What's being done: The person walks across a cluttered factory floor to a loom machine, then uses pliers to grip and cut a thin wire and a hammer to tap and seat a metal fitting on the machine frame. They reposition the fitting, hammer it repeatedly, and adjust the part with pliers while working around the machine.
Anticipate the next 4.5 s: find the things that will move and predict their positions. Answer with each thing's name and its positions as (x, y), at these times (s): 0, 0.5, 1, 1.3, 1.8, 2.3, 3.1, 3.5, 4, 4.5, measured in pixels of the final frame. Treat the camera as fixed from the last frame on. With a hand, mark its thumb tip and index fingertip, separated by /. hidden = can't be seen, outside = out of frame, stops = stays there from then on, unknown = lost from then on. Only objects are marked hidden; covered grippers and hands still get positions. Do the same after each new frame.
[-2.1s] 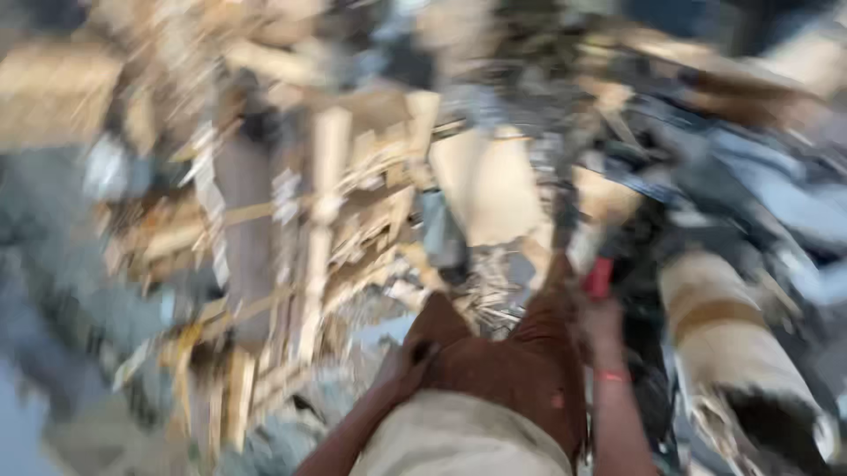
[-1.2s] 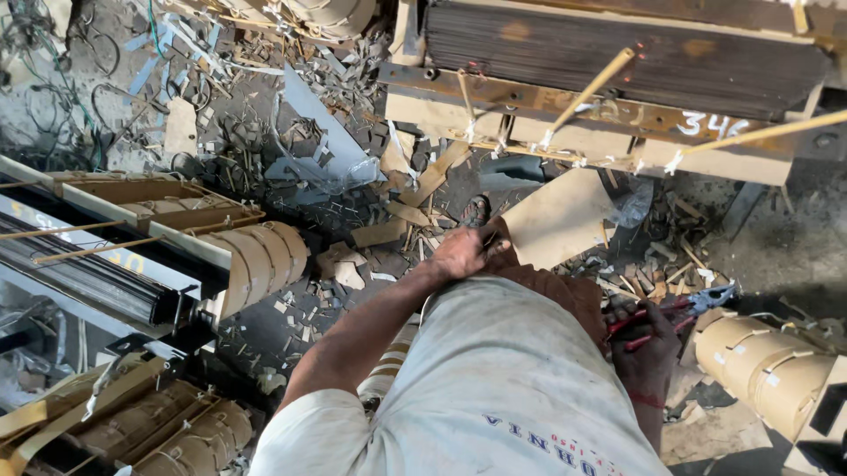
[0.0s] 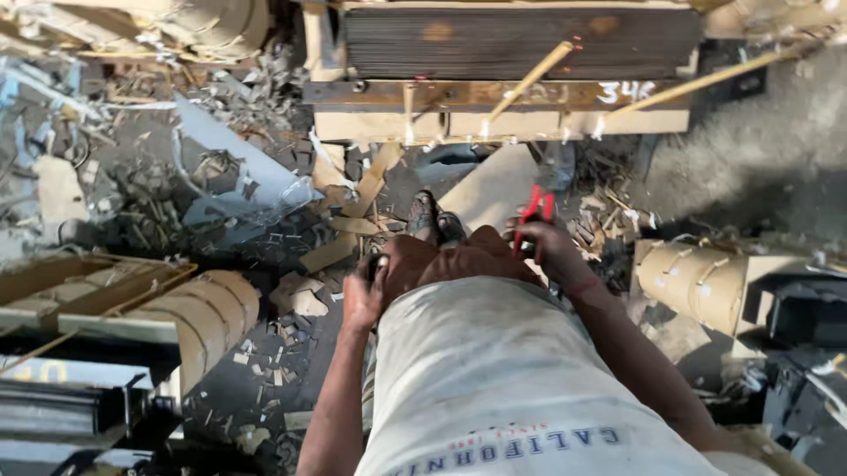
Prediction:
red-handled pliers: (539, 209) (491, 215) (333, 187) (218, 135) (73, 60) outside outside outside outside (16, 21)
small bent copper strip: (372, 267) (306, 284) (238, 301) (138, 301) (15, 188) outside outside outside outside outside
left hand: (387, 263)/(382, 255) (371, 289)/(367, 283) (243, 289)/(241, 286) (131, 285)/(154, 278) (19, 177)/(22, 172) outside outside outside outside outside
right hand: (524, 227)/(522, 212) (483, 225)/(476, 225) (337, 205)/(334, 207) (226, 172)/(223, 159) (88, 91)/(97, 93) (25, 12)/(47, 14) outside outside outside (16, 65)/(23, 18)

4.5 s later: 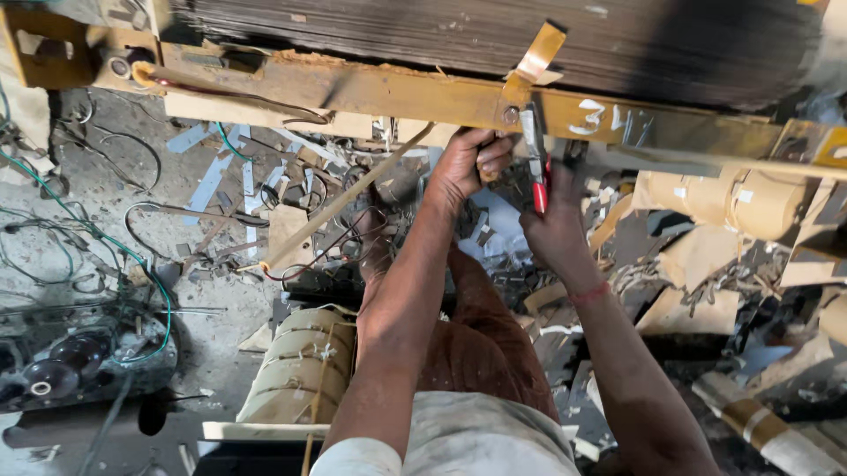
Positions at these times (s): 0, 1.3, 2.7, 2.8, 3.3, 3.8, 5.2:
red-handled pliers: (537, 161) (510, 200) (454, 179) (470, 185) (483, 196) (562, 190) (565, 190)
left hand: (497, 115)/(506, 124) (496, 145)/(492, 161) (365, 256)/(356, 253) (392, 279)/(386, 277) (431, 164)/(435, 180) (502, 136)/(497, 154) (523, 138)/(525, 157)
right hand: (530, 212)/(549, 161) (500, 237)/(487, 187) (451, 242)/(415, 202) (490, 247)/(443, 217) (508, 246)/(440, 212) (584, 224)/(541, 212) (617, 223)/(539, 211)

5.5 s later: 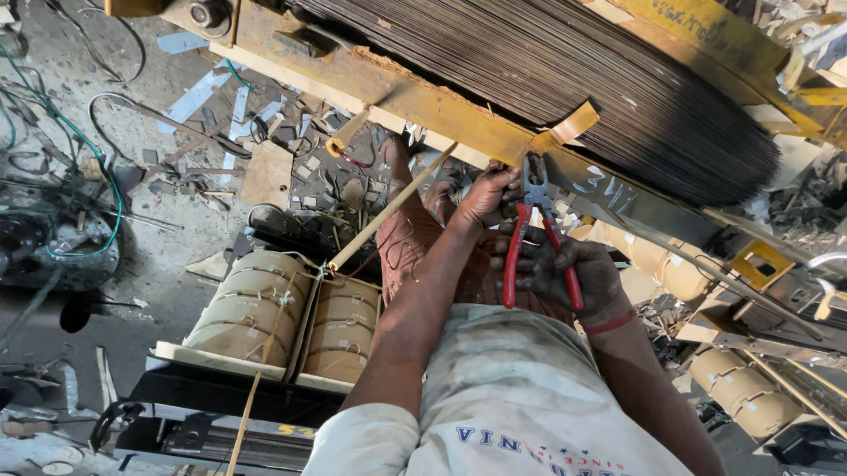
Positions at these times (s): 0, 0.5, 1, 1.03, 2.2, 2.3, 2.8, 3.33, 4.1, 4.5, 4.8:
red-handled pliers: (537, 222) (589, 251) (648, 185) (651, 179) (666, 80) (661, 83) (651, 83) (637, 87) (631, 86) (626, 91) (622, 94)
small bent copper strip: hidden hidden (532, 190) (533, 189) (533, 168) hidden hidden hidden hidden (528, 163) (532, 163)
left hand: (519, 162)/(513, 170) (528, 168)/(527, 170) (543, 143)/(544, 146) (545, 141)/(545, 143) (551, 103)/(539, 128) (546, 103)/(540, 127) (538, 95)/(543, 120) (534, 96)/(545, 118) (531, 94)/(546, 115) (532, 103)/(532, 115) (540, 101)/(534, 117)
right hand: (568, 261)/(514, 234) (585, 295)/(560, 256) (651, 221)/(652, 207) (655, 207)/(656, 188) (670, 91)/(696, 64) (667, 92)/(690, 60) (661, 91)/(684, 62) (655, 93)/(678, 62) (649, 94)/(670, 69) (642, 103)/(666, 76) (639, 107)/(661, 82)

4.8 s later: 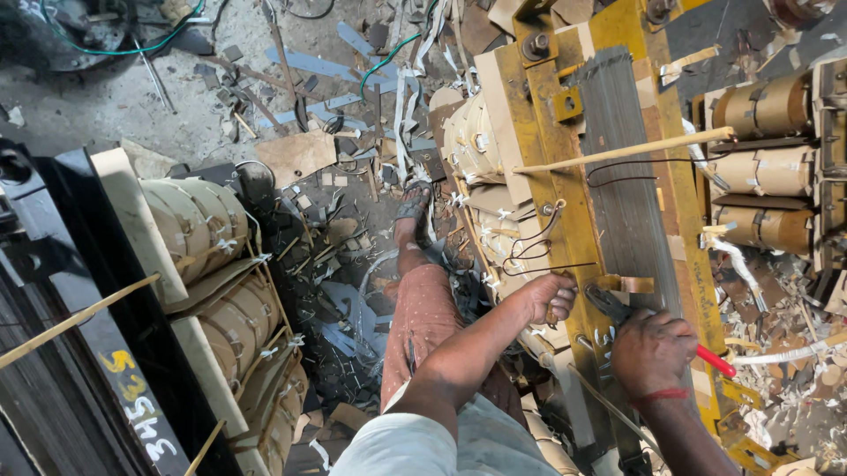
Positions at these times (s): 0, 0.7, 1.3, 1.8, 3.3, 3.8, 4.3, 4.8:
red-handled pliers: (629, 317) (644, 342) (634, 288) (632, 331) (492, 407) outside outside (468, 297)
bent copper strip with bolt: (629, 283) (629, 283) (633, 273) (606, 325) hidden (552, 456) (532, 420) (448, 267)
small bent copper strip: (552, 313) (529, 322) (547, 274) hidden hidden hidden hidden hidden
left hand: (588, 279)/(578, 285) (564, 293)/(567, 294) (564, 284)/(555, 271) (567, 319)/(553, 331) (500, 394)/(492, 388) (523, 452)/(519, 441) (507, 443)/(511, 419) (457, 292)/(451, 276)
right hand: (636, 332)/(655, 328) (631, 361)/(642, 350) (618, 266)/(629, 274) (609, 321)/(612, 321) (477, 405)/(485, 400) outside/(522, 467) outside (448, 300)/(461, 291)

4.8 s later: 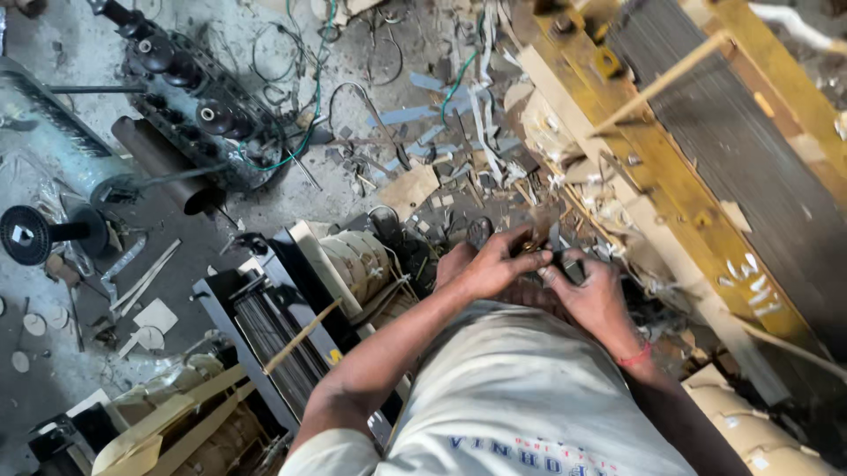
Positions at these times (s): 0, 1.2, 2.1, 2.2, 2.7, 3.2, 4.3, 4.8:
red-handled pliers: (566, 262) outside outside outside outside outside outside outside
bent copper strip with bolt: (533, 238) outside outside outside outside outside outside outside
left hand: (549, 257)/(544, 247) outside outside outside outside outside outside outside
right hand: (548, 268)/(559, 258) outside outside outside outside outside outside outside

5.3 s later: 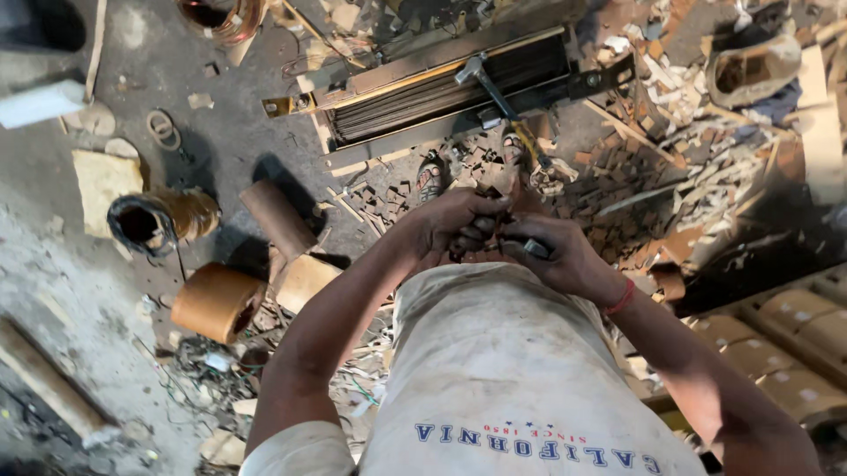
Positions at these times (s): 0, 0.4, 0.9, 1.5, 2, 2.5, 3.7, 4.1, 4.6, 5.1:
red-handled pliers: (536, 247) (566, 217) (519, 55) (515, 50) stops
bent copper strip with bolt: (503, 214) (538, 189) (474, 195) (499, 177) (508, 196) (498, 191) (538, 275) (516, 270) (516, 211) (536, 247)
small bent copper strip: hidden hidden (436, 176) (456, 204) (480, 222) (474, 217) (485, 257) (473, 256) (496, 255) (493, 249)
left hand: (505, 202)/(482, 220) (516, 193)/(524, 198) (458, 192)/(462, 197) (467, 216)/(446, 174) (500, 227)/(481, 217) (471, 229)/(483, 190) (525, 276)/(512, 267) (514, 270)/(513, 261) (513, 212)/(513, 217) (519, 273)/(517, 260)
right hand: (509, 254)/(506, 236) (563, 209)/(552, 189) (457, 52)/(452, 39) (530, 180)/(508, 156) (533, 221)/(501, 190) (516, 206)/(501, 182) (574, 276)/(543, 281) (549, 296)/(531, 277) (540, 232)/(538, 208) (563, 258)/(523, 242)

